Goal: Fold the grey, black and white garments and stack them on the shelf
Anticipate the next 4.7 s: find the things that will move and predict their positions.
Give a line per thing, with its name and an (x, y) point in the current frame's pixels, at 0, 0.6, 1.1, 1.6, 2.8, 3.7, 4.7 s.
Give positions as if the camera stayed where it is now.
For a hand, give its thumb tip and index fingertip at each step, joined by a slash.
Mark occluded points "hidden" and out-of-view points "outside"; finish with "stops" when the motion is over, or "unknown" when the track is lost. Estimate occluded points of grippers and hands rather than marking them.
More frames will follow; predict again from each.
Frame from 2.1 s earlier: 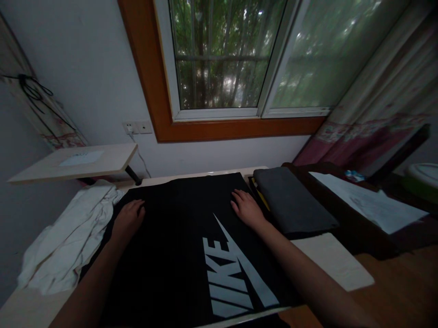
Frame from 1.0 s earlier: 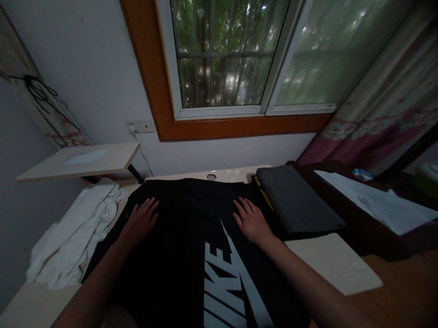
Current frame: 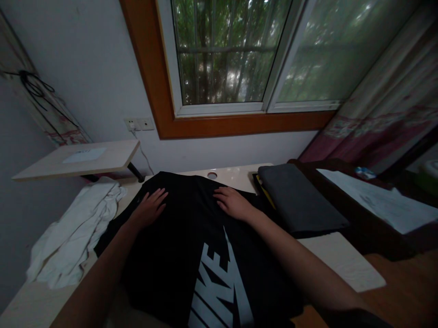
black Nike garment: (196, 246) (197, 246) (199, 245) (202, 245) (208, 243) (209, 243) (198, 240)
left hand: (164, 205)/(168, 194) (167, 201)/(172, 190) (154, 220)/(154, 211) (150, 226)/(154, 213) (159, 206)/(160, 196) (171, 208)/(173, 195) (165, 197)/(172, 187)
right hand: (219, 202)/(214, 196) (225, 201)/(222, 192) (226, 200)/(223, 191) (228, 201)/(227, 191) (230, 207)/(227, 196) (224, 199)/(225, 189) (225, 201)/(222, 190)

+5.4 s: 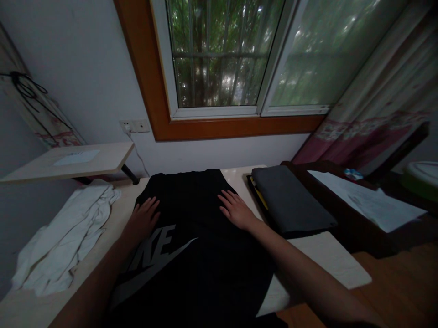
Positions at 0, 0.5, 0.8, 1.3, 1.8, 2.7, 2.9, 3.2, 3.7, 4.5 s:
left hand: (158, 214)/(160, 202) (158, 204)/(161, 193) (157, 202)/(160, 192) (155, 208)/(158, 197) unknown

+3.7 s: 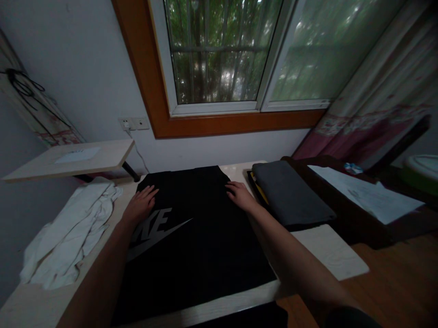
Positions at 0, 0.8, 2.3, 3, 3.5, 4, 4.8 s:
black Nike garment: (192, 231) (192, 230) (192, 230) (196, 238) (196, 238) (197, 238) (206, 240)
right hand: (229, 192)/(225, 186) (248, 223)/(241, 203) (237, 202)/(237, 191) (244, 211)/(242, 199) (229, 189)/(229, 181) (228, 180)/(225, 178) (234, 179)/(232, 176)

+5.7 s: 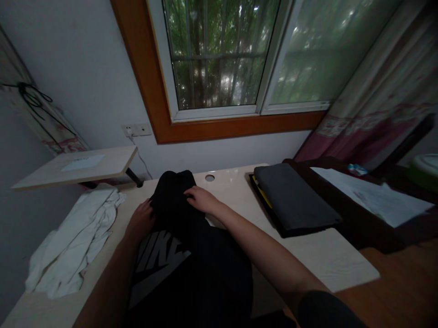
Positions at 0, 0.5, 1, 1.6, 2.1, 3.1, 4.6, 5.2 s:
black Nike garment: (190, 251) (190, 250) (201, 246) (209, 241) (209, 241) (207, 234) (198, 233) (203, 225)
left hand: (154, 213)/(160, 205) (154, 213)/(159, 203) (169, 204)/(173, 199) (174, 205)/(175, 196) (172, 223)/(179, 213) (173, 214)/(177, 206) (171, 214)/(176, 205) (177, 212)/(178, 203)
right hand: (188, 200)/(183, 195) (198, 199)/(199, 187) (213, 192)/(211, 182) (224, 196)/(221, 189) (227, 208)/(220, 200) (239, 217)/(238, 212) (219, 205)/(218, 195) (220, 197)/(217, 189)

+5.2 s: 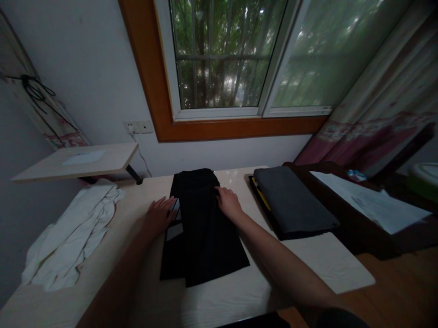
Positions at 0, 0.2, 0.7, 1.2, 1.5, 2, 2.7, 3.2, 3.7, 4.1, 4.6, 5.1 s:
black Nike garment: (201, 224) (201, 224) (200, 231) (197, 229) (197, 228) (192, 228) (192, 228) (211, 226) (212, 224) (212, 224) (211, 224) (205, 225)
left hand: (175, 211)/(177, 201) (175, 210)/(177, 201) (187, 226)/(186, 205) (178, 220)/(178, 204) (180, 233)/(179, 212) (170, 245)/(176, 224) (168, 248)/(177, 231) (186, 250)/(192, 239) (176, 201)/(178, 194) (187, 194)/(185, 185) (184, 192)/(182, 183) (180, 189)/(179, 181)
right hand: (219, 197)/(216, 189) (219, 199)/(216, 190) (218, 230)/(214, 226) (210, 265)/(207, 260) (208, 275)/(206, 269) (218, 251)/(218, 247) (216, 221)/(215, 208) (236, 213)/(232, 206) (203, 251)/(194, 247) (206, 264)/(194, 261) (204, 265)/(193, 268) (195, 265)/(188, 267)

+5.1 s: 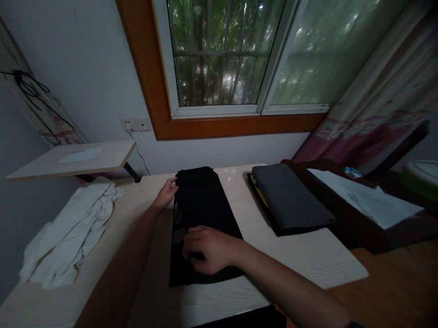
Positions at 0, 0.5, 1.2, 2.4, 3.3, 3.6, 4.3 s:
left hand: (179, 187)/(178, 179) (179, 194)/(178, 185) (179, 195)/(175, 183) (176, 198)/(174, 186) (176, 201)/(173, 186) (178, 205)/(182, 194) (182, 208)/(188, 198)
right hand: (194, 261)/(187, 263) (182, 263)/(179, 263) (184, 262)/(175, 246) (234, 262)/(244, 259) (229, 217)/(222, 204) (237, 219)/(226, 208) (204, 199)/(206, 188)

